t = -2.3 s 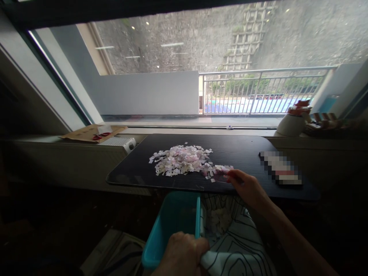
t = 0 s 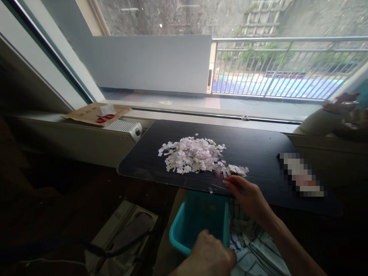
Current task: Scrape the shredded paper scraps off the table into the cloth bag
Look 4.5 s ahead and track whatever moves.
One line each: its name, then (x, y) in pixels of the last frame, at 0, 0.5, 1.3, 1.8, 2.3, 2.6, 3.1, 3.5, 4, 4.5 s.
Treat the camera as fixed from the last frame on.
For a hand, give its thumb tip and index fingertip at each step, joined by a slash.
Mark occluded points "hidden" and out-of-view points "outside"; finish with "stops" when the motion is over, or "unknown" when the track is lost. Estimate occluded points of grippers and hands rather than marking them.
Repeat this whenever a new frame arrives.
teal plastic bin: (201, 219) (200, 213) (198, 218) (198, 214) (195, 214) (194, 214) (192, 215) (194, 215) (195, 215) (198, 215)
striped cloth bag: (255, 245) (253, 246) (252, 237) (253, 237) (252, 242) (251, 243) (250, 245) (252, 244) (253, 245) (256, 243)
pink transparent protractor: (219, 182) (229, 184) (224, 171) (242, 174) (250, 176) (254, 178) (258, 197) (258, 193) (249, 178) (248, 181)
left hand: (226, 271)/(223, 265) (222, 266)/(219, 257) (228, 266)/(223, 258) (226, 261)/(222, 254) (219, 257)/(218, 256) (215, 256)/(218, 259) (218, 253)/(218, 258) (217, 254)/(219, 258) (218, 257)/(220, 258) (225, 253)/(224, 256)
right hand: (228, 184)/(225, 181) (237, 188)/(234, 184) (233, 173)/(227, 171) (252, 177)/(248, 174) (260, 181)/(256, 176) (264, 182)/(261, 179) (269, 200)/(264, 197) (270, 196)/(265, 194) (261, 183)/(256, 179) (259, 185)/(255, 182)

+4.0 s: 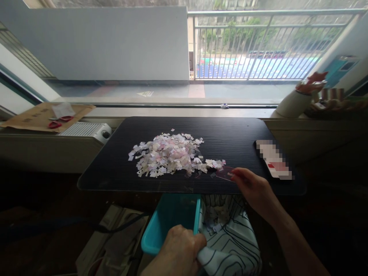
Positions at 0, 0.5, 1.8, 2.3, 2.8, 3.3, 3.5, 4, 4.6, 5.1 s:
teal plastic bin: (173, 219) (176, 219) (187, 215) (185, 215) (182, 215) (173, 218) (172, 219) (176, 217) stops
striped cloth bag: (229, 238) (231, 236) (240, 239) (238, 236) (234, 236) (226, 234) (226, 234) (228, 234) stops
pink transparent protractor: (225, 173) (225, 177) (204, 190) (209, 179) (203, 189) (202, 164) (196, 172) (196, 174) (194, 182) (195, 177)
left hand: (196, 258)/(197, 258) (202, 253)/(201, 256) (213, 256)/(210, 253) (211, 255)/(209, 251) (208, 255)/(206, 251) (204, 254)/(198, 251) (201, 252)/(197, 250) (205, 252)/(201, 251) stops
right hand: (235, 178)/(232, 174) (234, 180)/(231, 176) (214, 190)/(210, 187) (218, 180)/(214, 177) (213, 191)/(209, 188) (211, 168)/(208, 164) (206, 172)/(202, 170) (206, 175)/(202, 172) (203, 181)/(199, 179) (203, 179)/(200, 177)

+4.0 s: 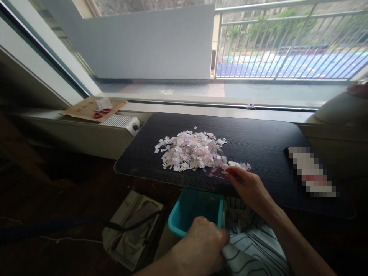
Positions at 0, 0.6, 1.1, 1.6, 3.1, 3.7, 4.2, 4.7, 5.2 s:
pink transparent protractor: (219, 172) (217, 180) (218, 175) (223, 171) (224, 182) (212, 190) (239, 175) (249, 174) (253, 179)
left hand: (225, 253)/(221, 250) (226, 253)/(221, 250) (225, 251)/(219, 248) (226, 251)/(221, 249) (218, 243)/(217, 241) (220, 245)/(217, 243) (214, 242)/(216, 246) stops
right hand: (230, 176)/(225, 172) (227, 181)/(223, 178) (228, 179)/(224, 177) (232, 176)/(228, 173) (235, 187)/(231, 183) (222, 194)/(217, 193) (252, 179)/(248, 176) (259, 180)/(256, 177) (261, 183)/(258, 180)

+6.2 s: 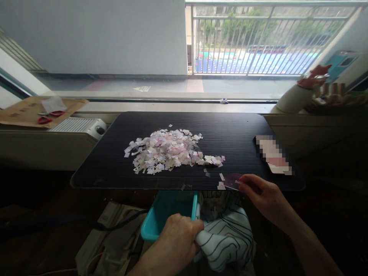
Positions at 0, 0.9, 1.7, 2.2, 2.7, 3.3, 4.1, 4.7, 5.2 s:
teal plastic bin: (170, 212) (170, 213) (189, 208) (184, 210) (171, 212) stops
striped cloth bag: (225, 232) (226, 233) (241, 235) (237, 234) (225, 231) (224, 231) (226, 231) stops
pink transparent protractor: (232, 182) (234, 188) (213, 169) (223, 168) (226, 167) (237, 164) (241, 170) (243, 184) (239, 179)
small clump of paper scraps: (214, 160) (214, 160) (214, 160) (215, 161) (207, 170) stops
left hand: (195, 238)/(196, 243) (196, 240)/(197, 245) (214, 241)/(212, 239) (209, 243)/(208, 241) (192, 243)/(194, 246) (192, 241)/(196, 245) (191, 240)/(196, 244) (194, 240)/(198, 244) (195, 240)/(198, 245)
right hand: (241, 184)/(239, 181) (244, 193)/(241, 189) (223, 174)/(219, 172) (232, 172)/(229, 168) (235, 171)/(232, 168) (245, 168)/(243, 164) (248, 173)/(246, 169) (253, 184)/(249, 180) (250, 184)/(246, 180)

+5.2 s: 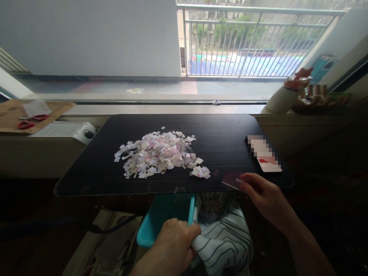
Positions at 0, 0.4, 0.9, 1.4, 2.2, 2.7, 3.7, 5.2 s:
pink transparent protractor: (232, 179) (220, 167) (222, 178) (226, 177) (229, 183) (228, 176) (236, 179) (219, 172)
right hand: (242, 184)/(239, 180) (226, 169)/(224, 166) (230, 179)/(227, 176) (235, 179)/(232, 175) (237, 184)/(234, 180) (237, 179)/(234, 174) (247, 183)/(244, 178) (226, 175)/(222, 169)

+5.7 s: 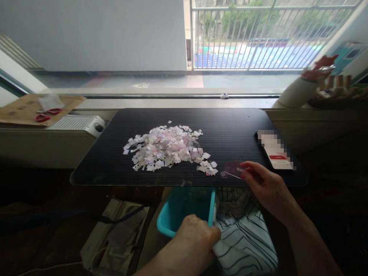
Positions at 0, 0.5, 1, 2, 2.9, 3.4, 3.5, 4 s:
teal plastic bin: (186, 209) (215, 208) (214, 209) (201, 214) (161, 235) (164, 231) (165, 228) (164, 221)
striped cloth bag: (241, 232) (269, 243) (270, 243) (260, 242) (225, 248) (227, 245) (227, 243) (223, 241)
pink transparent protractor: (233, 169) (235, 174) (233, 176) (233, 179) (225, 168) (222, 173) (225, 170) (227, 175)
left hand: (213, 247)/(211, 248) (236, 258)/(234, 257) (238, 258)/(236, 256) (229, 269)/(225, 263) outside outside outside (184, 272)/(189, 273)
right hand: (243, 173)/(240, 167) (245, 178)/(240, 172) (244, 180)/(238, 175) (242, 183)/(237, 178) (231, 171)/(228, 166) (232, 174)/(228, 169) (234, 173)/(230, 168) (235, 177)/(232, 172)

